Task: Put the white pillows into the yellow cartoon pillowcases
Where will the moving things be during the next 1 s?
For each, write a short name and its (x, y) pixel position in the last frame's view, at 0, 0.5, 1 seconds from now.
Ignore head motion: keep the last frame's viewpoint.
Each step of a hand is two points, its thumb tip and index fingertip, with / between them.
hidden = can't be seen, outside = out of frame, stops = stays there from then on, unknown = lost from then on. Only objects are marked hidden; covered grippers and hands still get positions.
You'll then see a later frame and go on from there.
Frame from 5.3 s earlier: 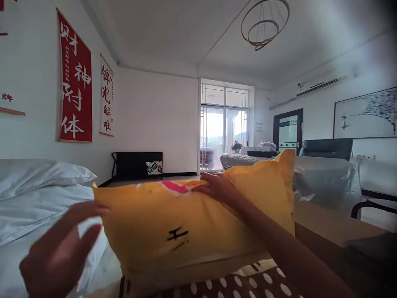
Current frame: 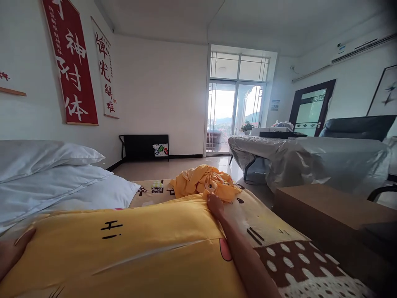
pillow in yellow cartoon pillowcase: (124, 252) (133, 256) (128, 256)
right hand: (206, 195)/(208, 198) (213, 224)/(209, 227) (217, 238)/(215, 246)

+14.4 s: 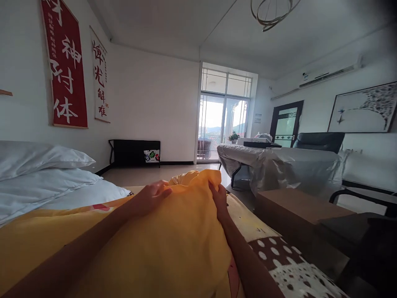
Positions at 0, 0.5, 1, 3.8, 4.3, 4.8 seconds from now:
pillow in yellow cartoon pillowcase: (140, 248) (148, 241) (144, 239) (123, 214) (108, 228) (120, 242)
left hand: (171, 195)/(170, 194) (163, 193)/(156, 208) (152, 195)/(142, 204) unknown
right hand: (207, 181)/(207, 187) (203, 190)/(200, 194) (209, 209)/(207, 220) (239, 117)/(241, 129) (202, 148)/(203, 156) (187, 158)/(188, 168)

